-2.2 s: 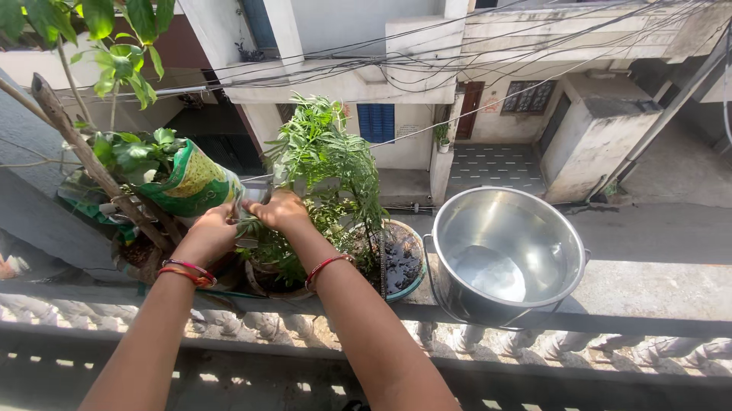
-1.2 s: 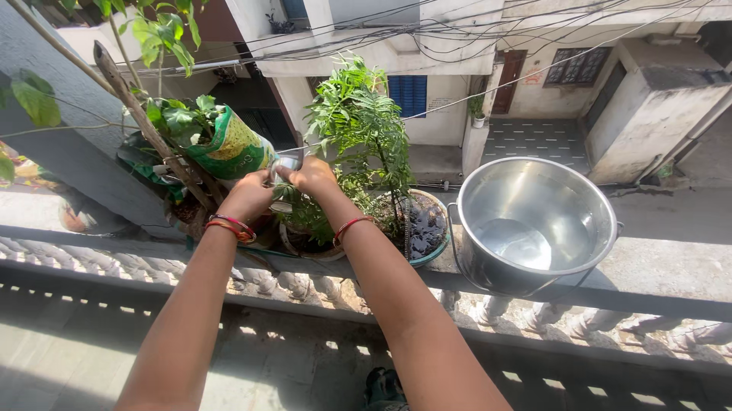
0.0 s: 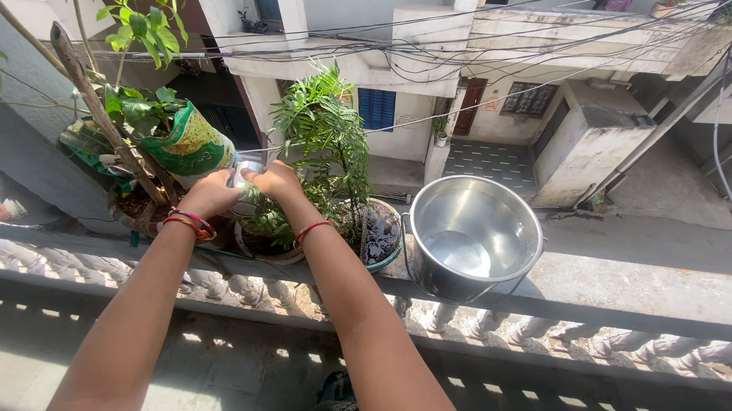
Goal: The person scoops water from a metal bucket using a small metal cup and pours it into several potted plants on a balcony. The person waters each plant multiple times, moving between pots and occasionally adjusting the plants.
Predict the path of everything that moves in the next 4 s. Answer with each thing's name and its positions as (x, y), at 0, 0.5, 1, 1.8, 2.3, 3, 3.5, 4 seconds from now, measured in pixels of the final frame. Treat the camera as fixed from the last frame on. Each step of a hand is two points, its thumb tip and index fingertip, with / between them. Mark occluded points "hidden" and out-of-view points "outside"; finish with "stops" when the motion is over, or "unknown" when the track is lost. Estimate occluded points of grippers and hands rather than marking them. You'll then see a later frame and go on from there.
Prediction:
left hand: (246, 188)/(230, 175) (245, 189)/(231, 172) (248, 192)/(236, 176) (249, 191)/(230, 173) (250, 186)/(239, 173) (250, 188)/(240, 177) (240, 171)/(233, 176) (240, 184)/(237, 181)
right hand: (241, 174)/(268, 176) (241, 176)/(264, 178) (243, 178)/(262, 185) (243, 177)/(266, 185) (246, 176)/(271, 178) (247, 177)/(271, 181) (232, 156)/(257, 176) (204, 192)/(249, 178)

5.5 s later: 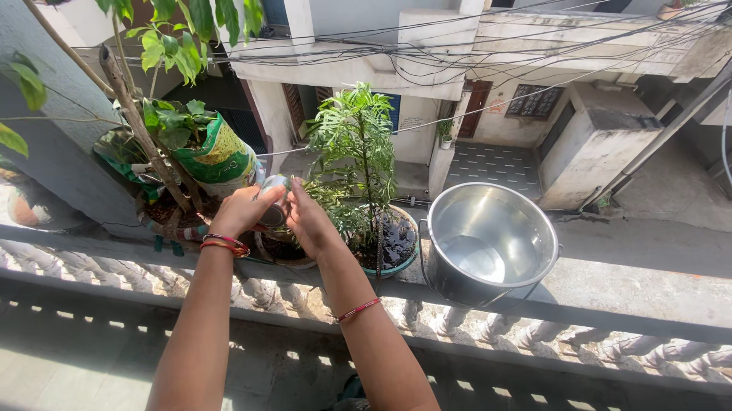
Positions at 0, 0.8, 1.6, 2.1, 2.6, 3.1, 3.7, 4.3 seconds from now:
small steel cup: (276, 196) (395, 173) (474, 246) (476, 238) (427, 163) (267, 179) (249, 201) (259, 205)
left hand: (280, 187)/(272, 197) (404, 202)/(368, 143) (461, 254)/(452, 211) (439, 237)/(433, 206) (391, 209)/(382, 176) (278, 219)/(260, 180) (255, 228)/(237, 206) (266, 229)/(246, 209)
right hand: (298, 180)/(283, 189) (381, 181)/(413, 148) (473, 265)/(487, 239) (465, 242)/(484, 219) (414, 176)/(432, 137) (260, 191)/(277, 149) (237, 196)/(251, 166) (279, 221)/(282, 216)

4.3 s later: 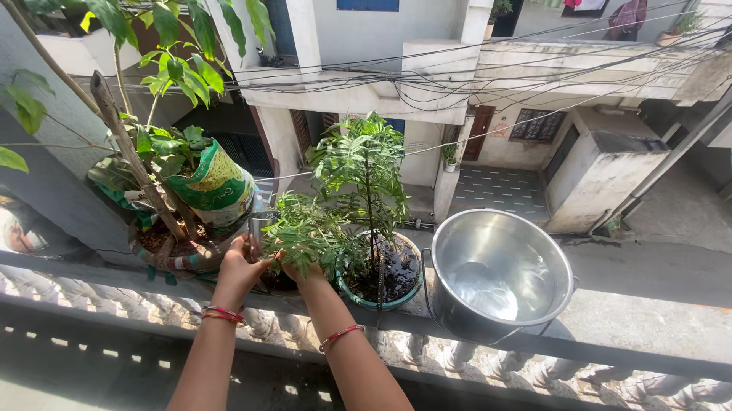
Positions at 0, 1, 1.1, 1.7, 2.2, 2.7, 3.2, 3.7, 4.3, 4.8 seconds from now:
small steel cup: (262, 232) (252, 207) (248, 207) (255, 217) (261, 215) (262, 215) (263, 226) stops
left hand: (269, 257)/(248, 236) (257, 231)/(243, 213) (257, 228)/(244, 213) (268, 241)/(247, 214) (268, 239)/(243, 212) (271, 240)/(245, 211) (274, 248)/(248, 221) stops
right hand: (282, 249)/(285, 243) (293, 241)/(297, 238) (293, 240)/(297, 239) (291, 236)/(296, 236) (298, 237)/(303, 239) (292, 231)/(298, 234) (294, 239)/(301, 243) (288, 241)/(295, 237) (283, 250)/(288, 225) (287, 243)/(290, 227)

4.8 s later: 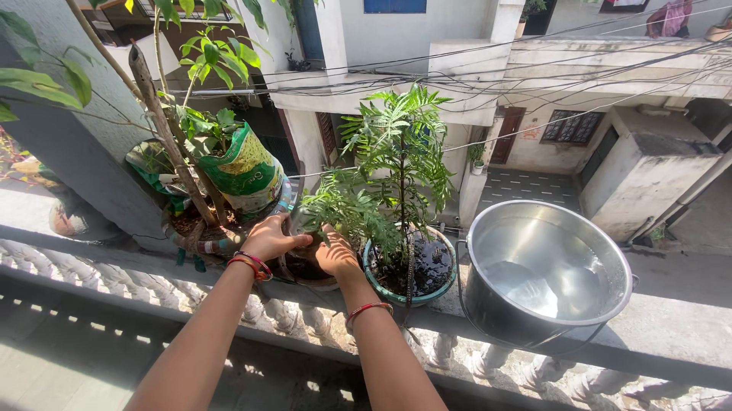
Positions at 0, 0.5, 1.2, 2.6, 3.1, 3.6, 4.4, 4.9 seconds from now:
left hand: (310, 243)/(288, 218) (310, 242)/(287, 219) (309, 244)/(287, 215) (314, 240)/(299, 207) (312, 243)/(294, 211) (313, 245)/(291, 207) (306, 247)/(292, 212) (315, 239)/(291, 215)
right hand: (323, 242)/(326, 226) (324, 240)/(326, 223) (327, 247)/(333, 228) (331, 246)/(341, 234) (333, 249)/(341, 252) (337, 251)/(341, 235) (328, 257)/(331, 251) (325, 255)/(326, 248)

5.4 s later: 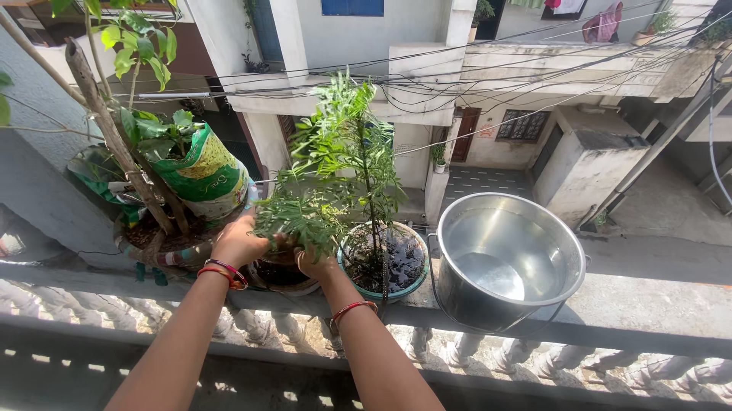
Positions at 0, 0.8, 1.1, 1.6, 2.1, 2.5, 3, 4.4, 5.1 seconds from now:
left hand: (281, 234)/(262, 219) (264, 240)/(257, 230) (264, 238)/(258, 233) (262, 239)/(254, 232) (265, 244)/(257, 233) (268, 239)/(257, 226) (259, 237)/(259, 235) (265, 234)/(258, 223) (268, 229)/(261, 218)

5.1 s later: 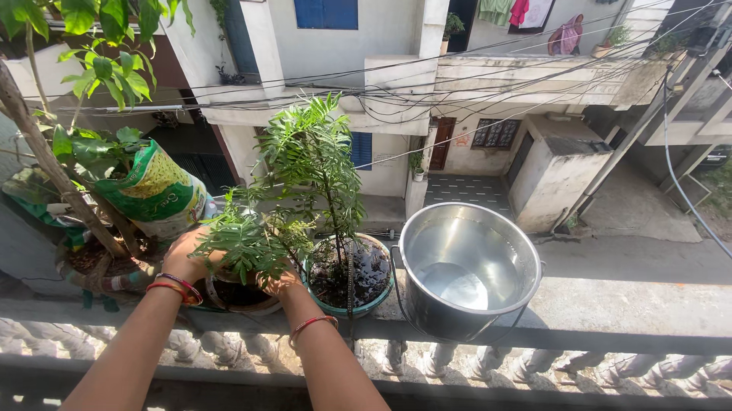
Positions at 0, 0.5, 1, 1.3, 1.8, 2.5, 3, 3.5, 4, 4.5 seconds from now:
small steel cup: hidden (221, 222) (225, 227) (222, 225) hidden hidden (283, 187) (425, 202) (449, 256) (438, 266)
left hand: (230, 247)/(224, 235) (233, 252)/(221, 233) (239, 246)/(221, 226) (239, 246)/(219, 224) (240, 239)/(219, 224) (229, 234)/(212, 203) (296, 209)/(262, 184) (437, 246)/(392, 184) (420, 279)/(393, 230) (401, 305)/(384, 261)
right hand: (257, 266)/(255, 262) (259, 256)/(257, 253) (258, 245)/(255, 245) (259, 242)/(257, 244) (259, 241)/(256, 246) (256, 227)/(255, 235) (281, 194)/(310, 184) (415, 195)/(426, 186) (441, 271)/(462, 240) (428, 273)/(453, 249)

